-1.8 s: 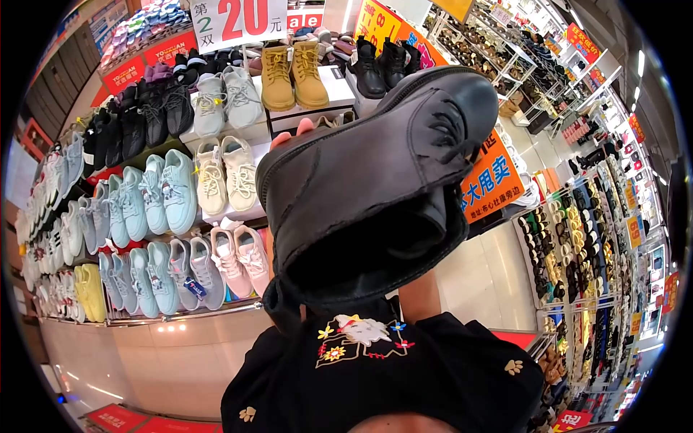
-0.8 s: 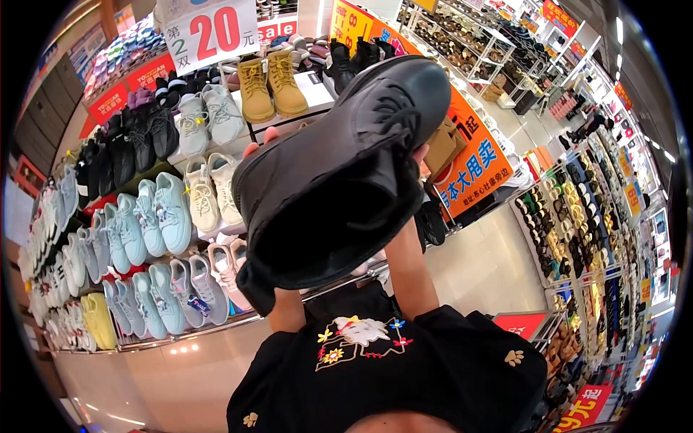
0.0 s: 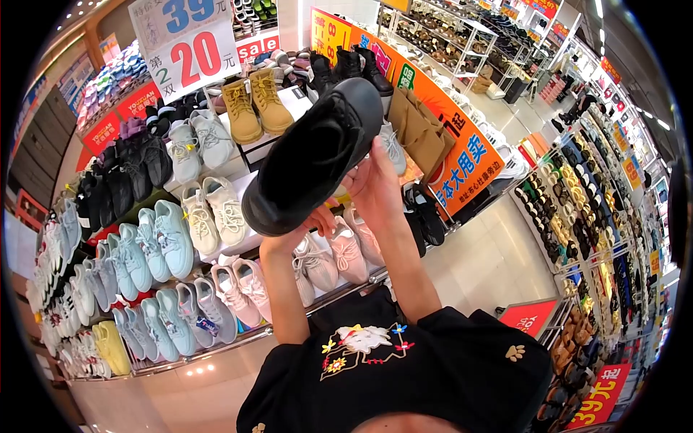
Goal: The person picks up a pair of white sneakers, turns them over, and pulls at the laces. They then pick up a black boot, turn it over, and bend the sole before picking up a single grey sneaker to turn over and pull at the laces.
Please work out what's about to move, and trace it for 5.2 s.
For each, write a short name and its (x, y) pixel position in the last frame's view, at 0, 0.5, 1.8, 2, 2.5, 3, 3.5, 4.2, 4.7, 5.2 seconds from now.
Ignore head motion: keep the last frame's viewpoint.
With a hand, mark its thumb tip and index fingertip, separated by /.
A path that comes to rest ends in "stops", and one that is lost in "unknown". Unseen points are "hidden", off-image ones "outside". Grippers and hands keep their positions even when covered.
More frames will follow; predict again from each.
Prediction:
black lace-up boot: (316, 155) (325, 179) (305, 127) (323, 130) (299, 147) (306, 169) (315, 176) (273, 180) (254, 177) (252, 186)
left hand: (310, 192)/(332, 196) (284, 194)/(324, 189) (328, 182)/(270, 167) (340, 190)/(275, 168) (355, 210)/(271, 176) (347, 225)/(269, 189) (351, 229)/(281, 190) (235, 207)/(264, 178) (239, 185)/(278, 156) (249, 190)/(293, 157)
right hand: (380, 138)/(352, 127) (370, 142)/(351, 134) (341, 162)/(324, 153) (332, 171)/(308, 164) (346, 169)/(324, 160) (345, 178)/(305, 179) (354, 190)/(317, 187) (314, 231)/(320, 211) (303, 272)/(297, 234) (291, 294)/(280, 265)

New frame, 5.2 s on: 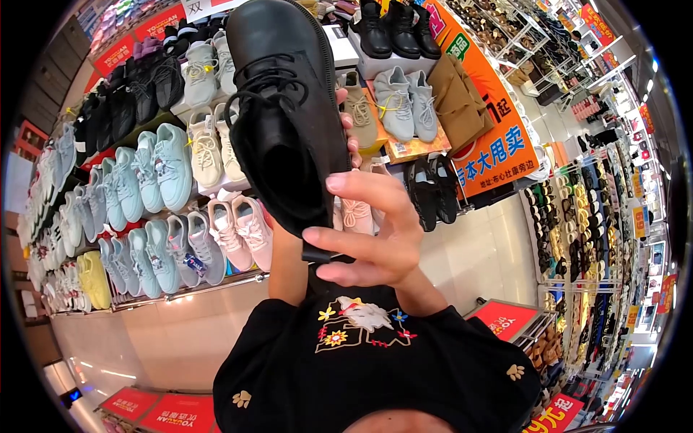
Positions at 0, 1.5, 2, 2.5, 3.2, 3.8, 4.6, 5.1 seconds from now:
black lace-up boot: (287, 119) (330, 114) (346, 115) (348, 108) (303, 92) (257, 95) (313, 86) (361, 79)
left hand: (280, 123)/(339, 95) (278, 124)/(311, 104) (291, 124)/(318, 108) (316, 133)/(328, 111) (305, 136)/(287, 119) (262, 143)/(246, 122) (322, 127)/(303, 113) (335, 135)/(324, 119)
right hand: (315, 266)/(311, 231) (461, 156)/(419, 155) (449, 140)/(423, 141) (470, 139)/(443, 114) (380, 136)/(374, 107) (336, 135)/(334, 106) (403, 131)/(386, 107) (406, 133)/(354, 129)

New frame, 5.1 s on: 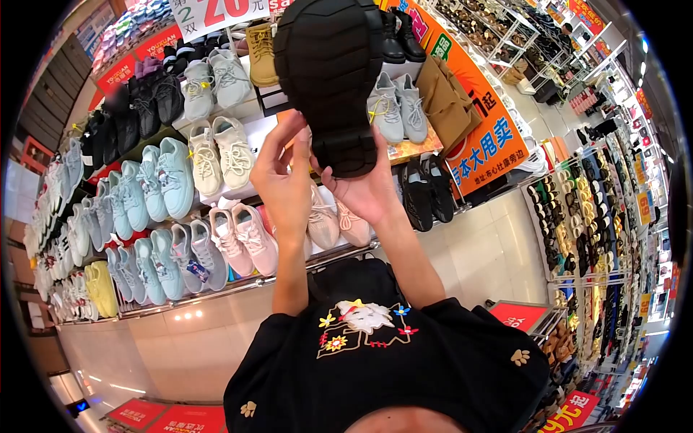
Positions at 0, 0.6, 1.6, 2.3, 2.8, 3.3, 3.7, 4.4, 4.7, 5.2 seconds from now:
black lace-up boot: (331, 81) (323, 98) (321, 121) (322, 118) (266, 177) (285, 154) (292, 152) (282, 145) stops
left hand: (305, 130)/(297, 118) (248, 172)/(212, 112) (220, 157)/(235, 126) (248, 143)/(241, 122) (166, 243)/(147, 176) (186, 167)/(207, 136) (194, 162)/(214, 134) (177, 167)/(205, 131) (181, 166)/(207, 133) (182, 181)/(206, 139)
right hand: (377, 126)/(328, 127) (384, 130)/(361, 116) (391, 151)/(415, 121) (377, 133)/(399, 108) (316, 192)/(329, 137) (339, 159)/(364, 112) (345, 161)/(369, 113) (332, 165)/(357, 114) (331, 164)/(356, 114) (338, 161)/(354, 118)

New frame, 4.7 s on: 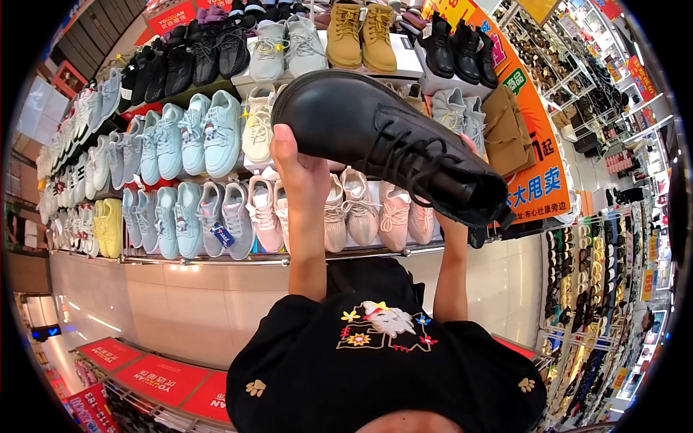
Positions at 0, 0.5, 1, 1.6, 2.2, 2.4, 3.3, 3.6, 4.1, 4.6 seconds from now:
black lace-up boot: (388, 143) (391, 150) (389, 166) (408, 163) (414, 171) (412, 175) (411, 179) (412, 197) (411, 198) (417, 207)
left hand: (269, 130)/(305, 102) (270, 148)/(303, 109) (326, 172)/(329, 116) (327, 137)/(319, 102) (347, 144)/(329, 110) (351, 153)/(326, 115) (341, 149)/(312, 112) (365, 175)/(315, 130) (364, 175)/(311, 132) (368, 186)/(299, 140)
right hand: (422, 175)/(461, 135) (436, 176)/(460, 139) (425, 169)/(458, 135) (443, 166)/(493, 149) (455, 168)/(504, 157) (459, 169)/(507, 161) (464, 171)/(506, 167) (464, 177)/(519, 183) (467, 179)/(514, 185) (484, 186)/(528, 186)

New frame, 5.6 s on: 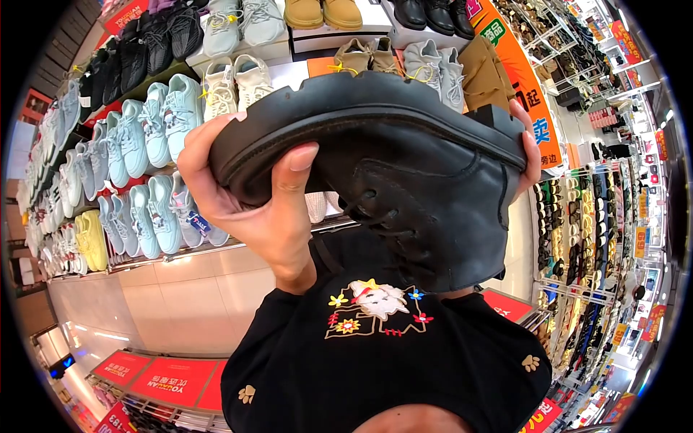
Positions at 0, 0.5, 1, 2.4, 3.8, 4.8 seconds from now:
black lace-up boot: (384, 173) (383, 165) (379, 153) (384, 158) (436, 184) outside
left hand: (314, 144)/(223, 123) (308, 133)/(224, 114) (311, 118)/(235, 102) (329, 136)/(236, 105) (384, 214)/(392, 207) (373, 13)/(377, 16)
right hand: (476, 142)/(529, 136) (460, 136)/(523, 125) (451, 133)/(510, 114) (446, 131)/(508, 113) (473, 167)/(450, 152) (481, 156)/(468, 153)

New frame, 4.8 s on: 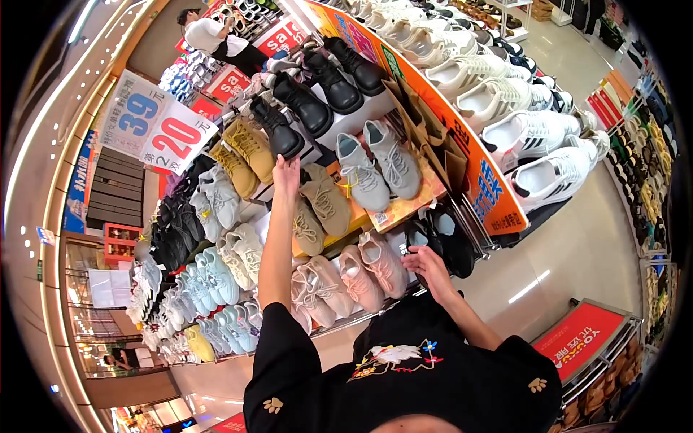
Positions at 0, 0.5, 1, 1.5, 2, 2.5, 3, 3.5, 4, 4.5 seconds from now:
black lace-up boot with price tag: (303, 104) (303, 104) (303, 104) (303, 104) (300, 103) (311, 99) (334, 176) (366, 232) (324, 234) (322, 245)
left hand: (276, 153)/(284, 149) (280, 155)/(286, 151) (291, 155)/(289, 152) (285, 170)/(286, 165) (336, 279)/(344, 275) (321, 278)/(328, 273) (310, 251)/(313, 241) (348, 248)/(347, 241) (305, 255)/(318, 246) (309, 270)/(312, 261)
right hand: (423, 251)/(410, 250) (422, 227)/(411, 229) (394, 195)/(385, 194) (371, 201)/(367, 199) (283, 112)/(289, 83) (293, 106)/(313, 83) (321, 184)/(337, 170) (357, 238)/(367, 221) (380, 232)/(374, 224) (361, 257)/(362, 236)

